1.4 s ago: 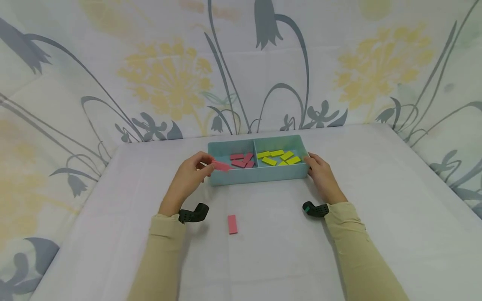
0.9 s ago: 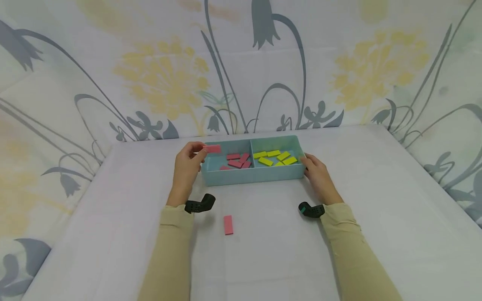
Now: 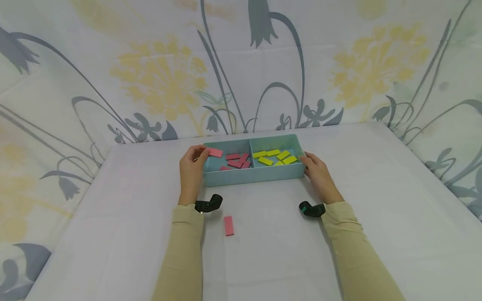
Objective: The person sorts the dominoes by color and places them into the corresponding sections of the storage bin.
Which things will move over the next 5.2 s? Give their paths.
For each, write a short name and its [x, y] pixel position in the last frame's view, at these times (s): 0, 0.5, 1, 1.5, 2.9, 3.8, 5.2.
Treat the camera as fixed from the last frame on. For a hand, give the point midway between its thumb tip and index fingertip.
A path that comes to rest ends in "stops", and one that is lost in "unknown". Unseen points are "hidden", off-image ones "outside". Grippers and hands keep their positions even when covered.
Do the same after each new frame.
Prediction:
pink domino: [215, 152] [218, 153] [220, 157] [220, 161] stops
left hand: [211, 148] [217, 152] [219, 156] [220, 154] [207, 154] [228, 191] [239, 203]

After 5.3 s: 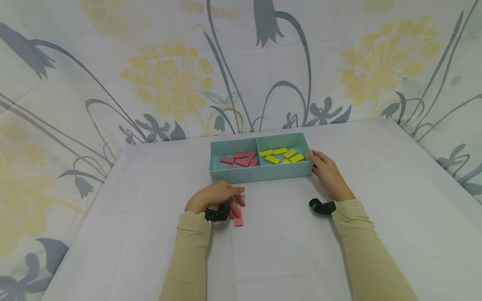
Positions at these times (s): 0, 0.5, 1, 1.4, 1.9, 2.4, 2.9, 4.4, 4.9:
pink domino: [238, 218] [238, 219] [237, 218] [238, 220] [238, 218] [243, 211] [244, 208] [246, 204] [245, 209]

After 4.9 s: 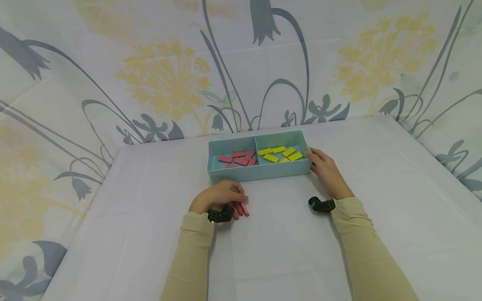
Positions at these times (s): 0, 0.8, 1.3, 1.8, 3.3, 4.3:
pink domino: [244, 208] [246, 193] [242, 182] [234, 167] [224, 165] [226, 164]
left hand: [248, 200] [247, 188] [242, 176] [232, 162] [224, 161] [227, 163]

